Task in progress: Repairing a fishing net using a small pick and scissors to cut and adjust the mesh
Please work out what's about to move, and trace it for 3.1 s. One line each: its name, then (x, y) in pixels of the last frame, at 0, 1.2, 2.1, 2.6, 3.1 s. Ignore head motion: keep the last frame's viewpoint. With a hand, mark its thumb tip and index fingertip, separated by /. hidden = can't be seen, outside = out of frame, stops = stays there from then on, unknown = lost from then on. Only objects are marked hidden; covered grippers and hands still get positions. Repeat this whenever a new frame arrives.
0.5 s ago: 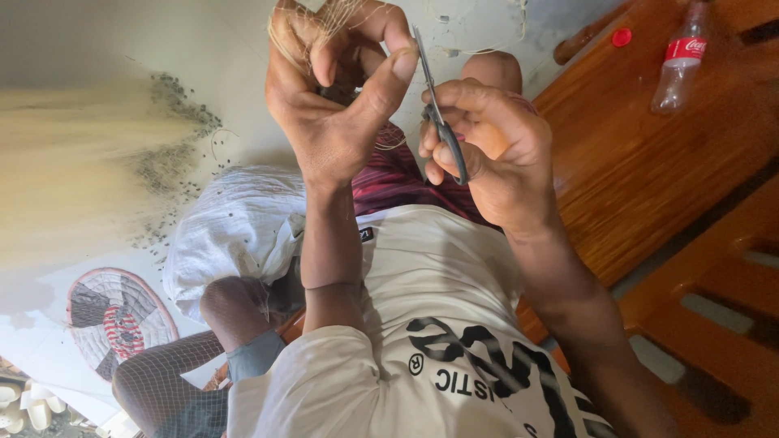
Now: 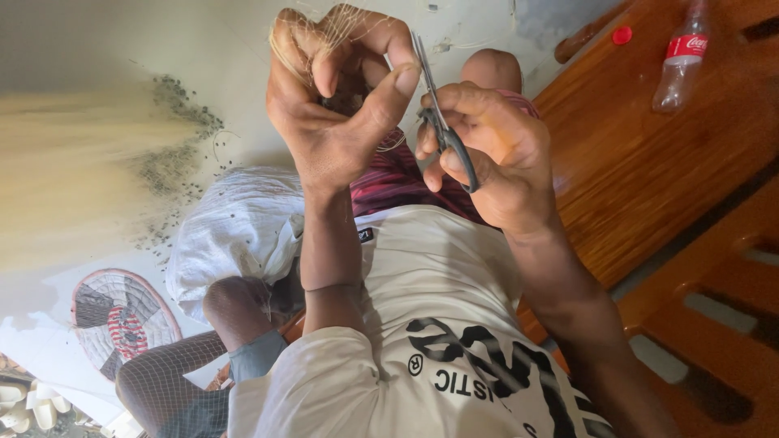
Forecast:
black-handled scissors: (438, 117) (457, 142) (464, 166) (480, 160) (495, 136)
tan fishing net strands with weights: (319, 36) (297, 20) outside outside outside
left hand: (409, 62)/(322, 90) (394, 67)/(318, 74) (347, 19)/(293, 47) (377, 28)/(303, 48) (397, 23)/(324, 36)
right hand: (445, 155)/(424, 105) (467, 179)/(444, 126) (477, 204)/(448, 153) (485, 205)/(466, 150) (495, 186)/(477, 128)

